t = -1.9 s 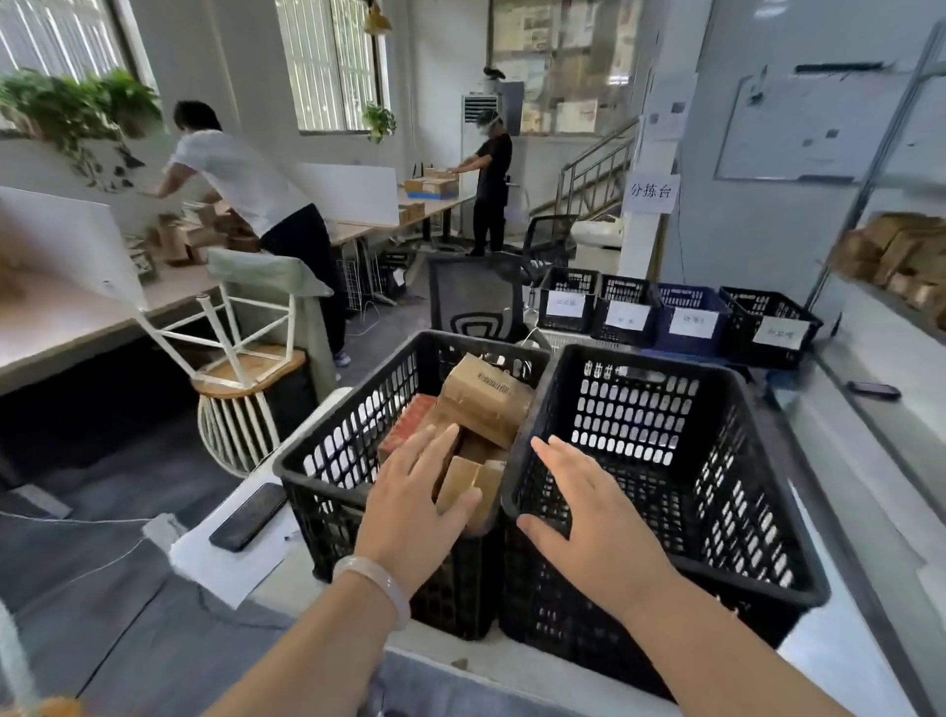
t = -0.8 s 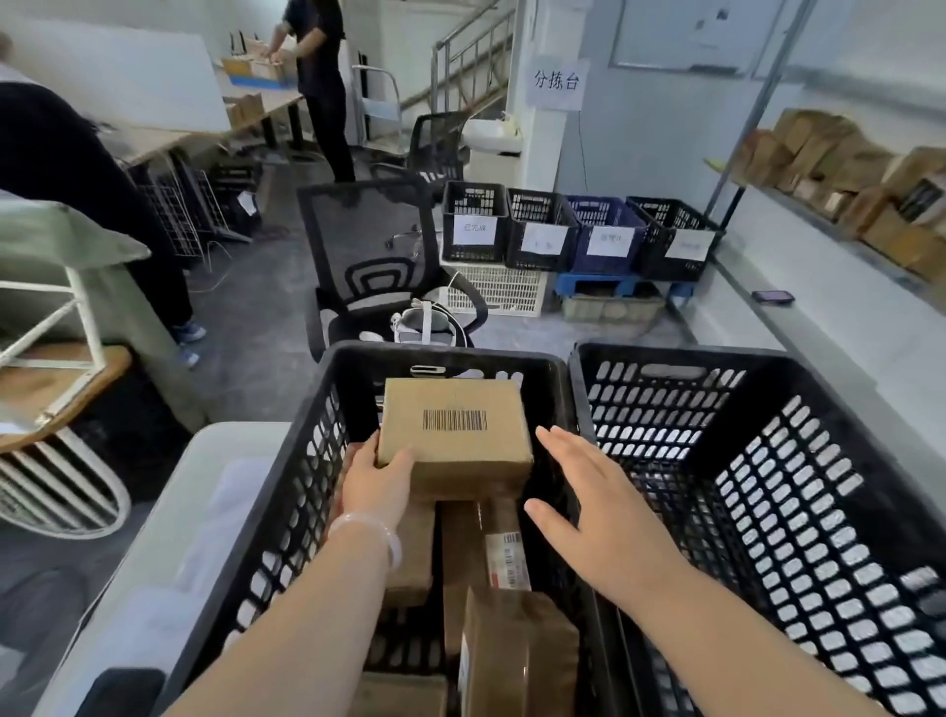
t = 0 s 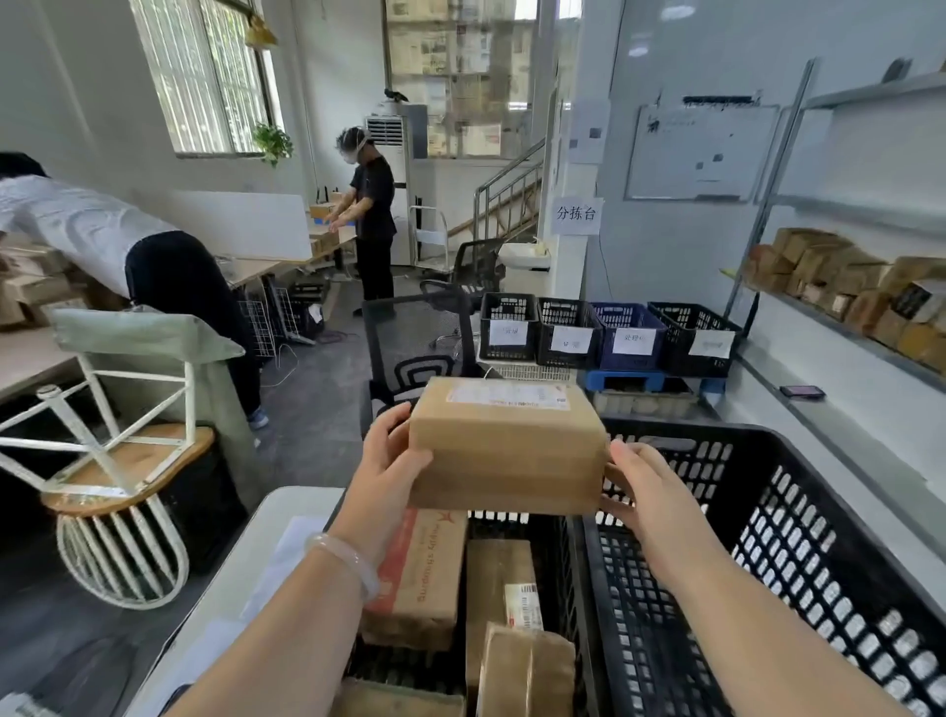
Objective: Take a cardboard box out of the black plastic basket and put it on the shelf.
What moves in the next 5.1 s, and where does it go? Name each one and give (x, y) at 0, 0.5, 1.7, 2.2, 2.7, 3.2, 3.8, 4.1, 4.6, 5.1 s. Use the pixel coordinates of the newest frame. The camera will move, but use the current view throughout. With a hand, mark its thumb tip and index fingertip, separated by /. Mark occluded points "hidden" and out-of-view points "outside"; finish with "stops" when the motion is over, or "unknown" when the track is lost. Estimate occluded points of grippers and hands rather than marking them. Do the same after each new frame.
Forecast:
brown box with white shipping label marked 1-4: (507, 445) (556, 453) outside hidden hidden hidden hidden hidden hidden hidden
left hand: (430, 450)/(426, 412) (493, 468)/(460, 415) outside unknown
right hand: (612, 442)/(591, 455) (629, 468)/(640, 457) outside unknown

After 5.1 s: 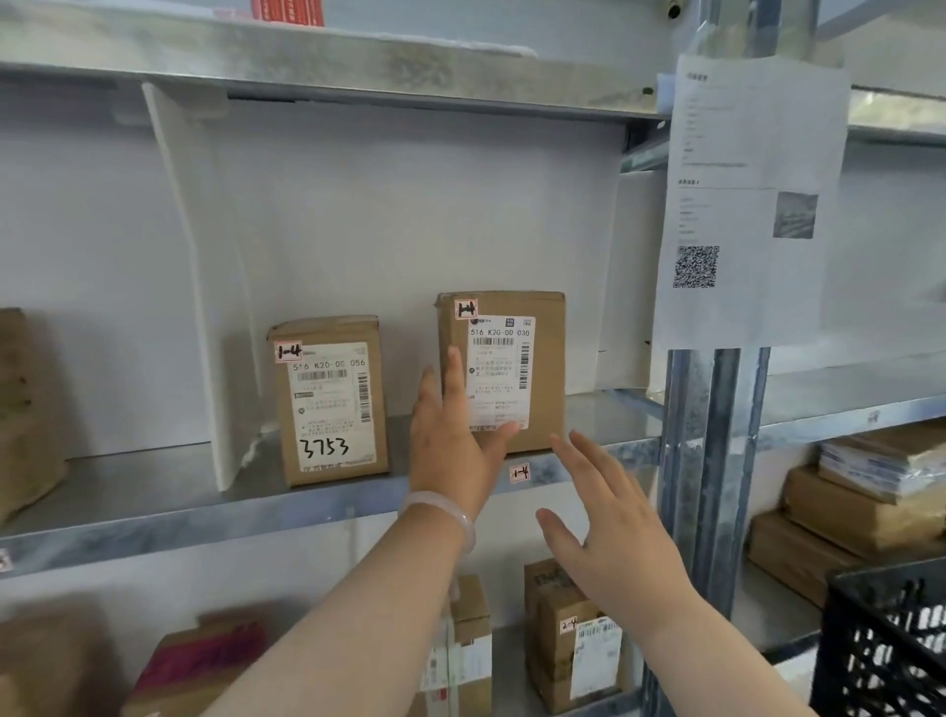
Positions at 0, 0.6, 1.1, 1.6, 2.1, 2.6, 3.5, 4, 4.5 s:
brown box with white shipping label marked 1-4: (503, 373) (374, 417) hidden hidden hidden hidden hidden hidden hidden
left hand: (513, 421)/(445, 345) outside unknown
right hand: (537, 512)/(553, 431) outside unknown

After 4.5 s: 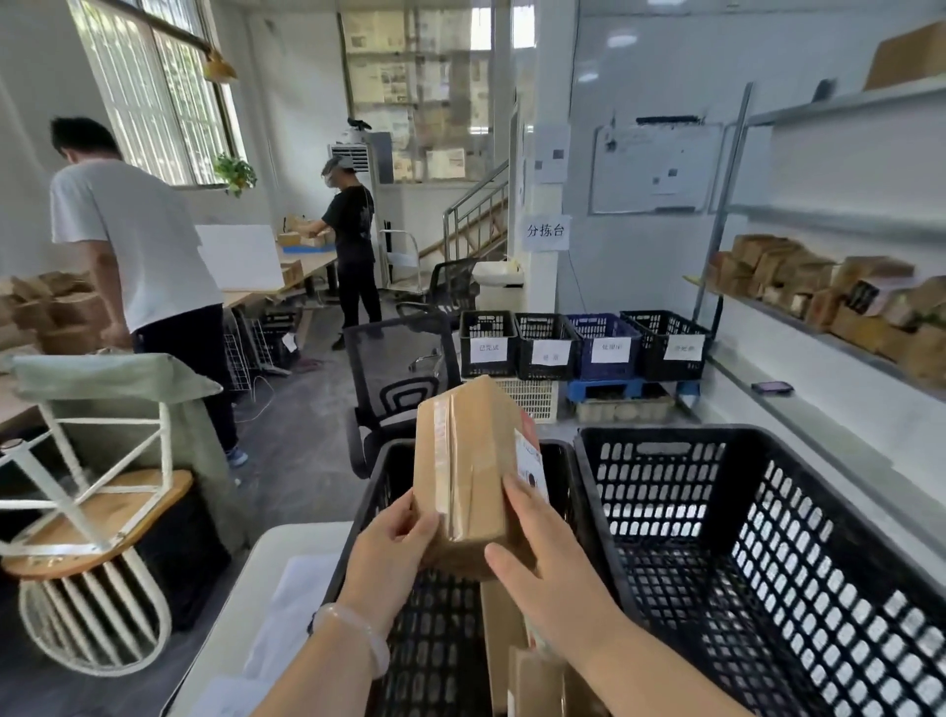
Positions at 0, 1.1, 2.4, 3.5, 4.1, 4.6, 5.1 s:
brown box with red print marked 1-2: (477, 473) (512, 523) outside hidden hidden hidden hidden
left hand: (440, 506)/(436, 482) (475, 510)/(425, 421) outside unknown
right hand: (484, 543)/(500, 468) (554, 514)/(581, 442) unknown

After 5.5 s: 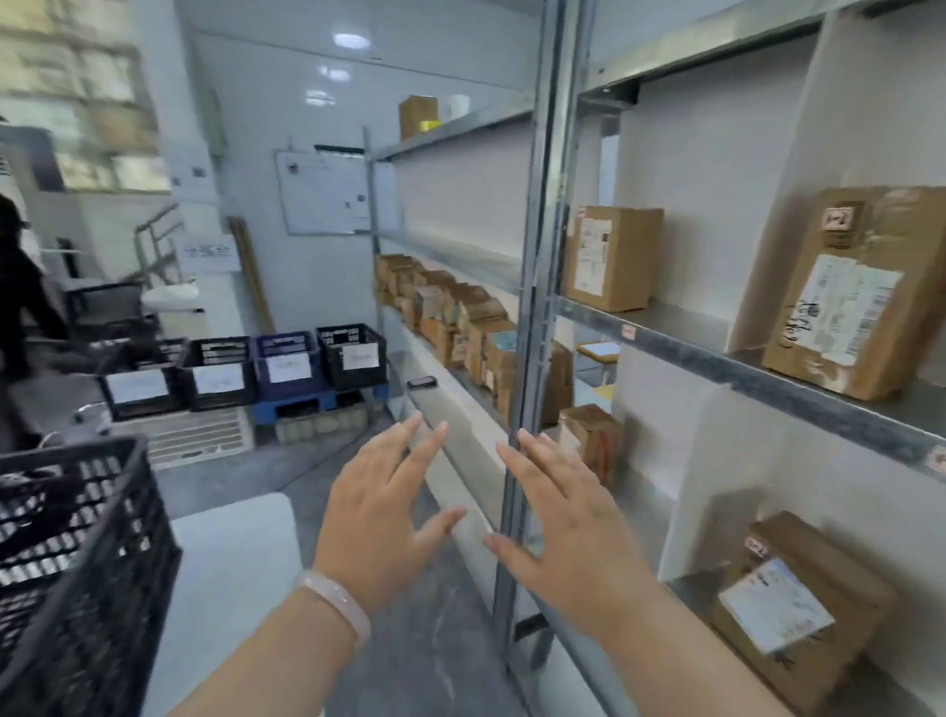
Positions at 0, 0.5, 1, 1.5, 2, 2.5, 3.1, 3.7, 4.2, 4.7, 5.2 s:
left hand: (463, 507)/(441, 429) outside outside outside outside outside outside outside outside outside (24, 533)/outside
right hand: (486, 533)/(499, 438) outside outside outside outside outside outside outside outside outside (7, 499)/(68, 407)

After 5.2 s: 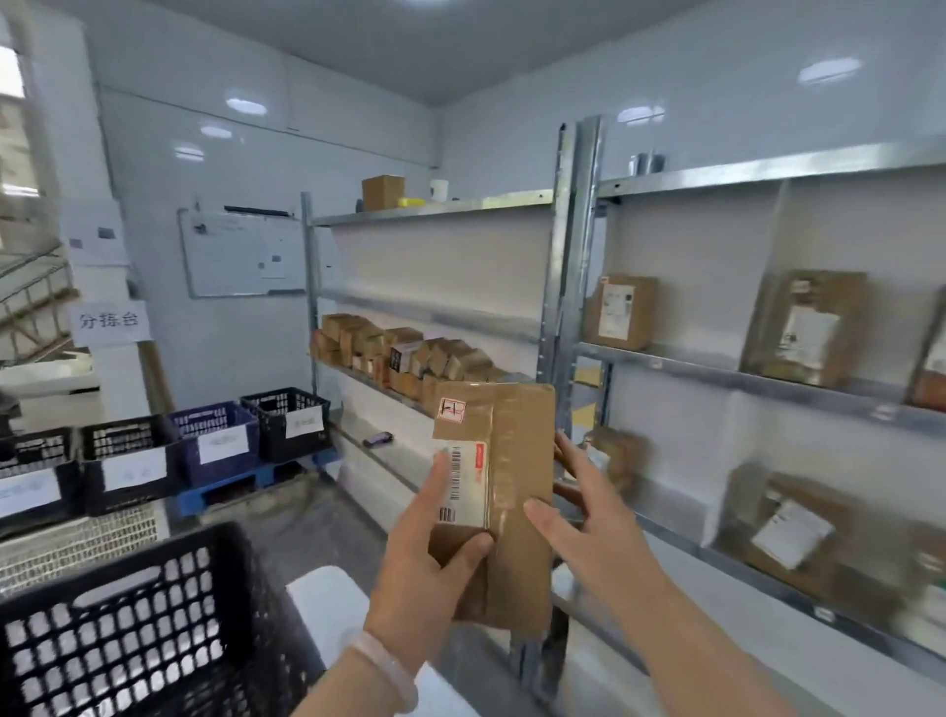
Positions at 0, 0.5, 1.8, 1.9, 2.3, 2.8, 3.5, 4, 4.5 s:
narrow taped brown box marked 1-1: (492, 506) (707, 420) (704, 308) (706, 309) (710, 306) (725, 305) hidden hidden hidden
left hand: (482, 536)/(450, 458) (688, 447)/(665, 383) (695, 332)/(685, 291) (695, 334)/(686, 294) (698, 333)/(683, 294) (607, 387)/(590, 356) (408, 668)/(337, 635) outside outside
right hand: (526, 497)/(557, 426) (739, 464)/(761, 398) (715, 357)/(720, 324) (715, 358)/(720, 326) (707, 358)/(712, 328) (624, 397)/(621, 362) (448, 634)/(401, 556) outside outside

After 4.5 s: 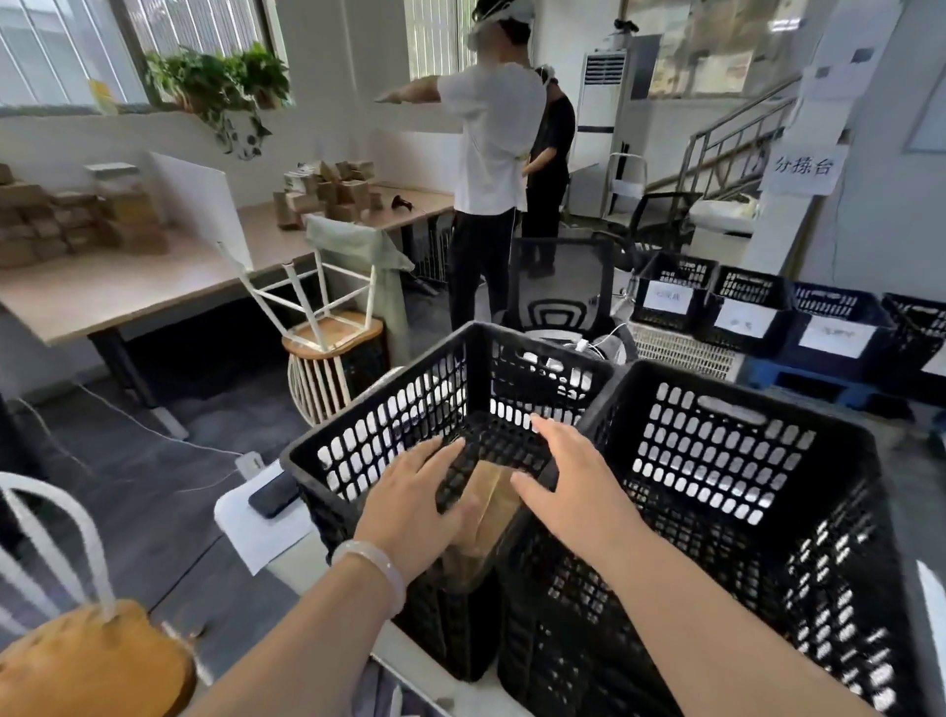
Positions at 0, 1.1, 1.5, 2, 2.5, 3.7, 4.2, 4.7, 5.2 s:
small brown box marked 2-1 and 0325: (482, 517) (502, 532) (486, 452) (489, 372) (491, 344) (479, 403) (474, 405) (710, 401) outside
left hand: (474, 492)/(457, 435) (479, 503)/(483, 494) (495, 442)/(462, 419) (453, 358)/(461, 362) (471, 340)/(485, 347) (461, 381)/(447, 319) (464, 389)/(463, 341) (682, 394)/(657, 291) unknown
right hand: (513, 471)/(531, 410) (502, 461)/(510, 474) (495, 418)/(504, 412) (535, 352)/(540, 349) (506, 348)/(517, 327) (504, 365)/(537, 327) (504, 361)/(552, 322) (715, 426)/(798, 369) unknown

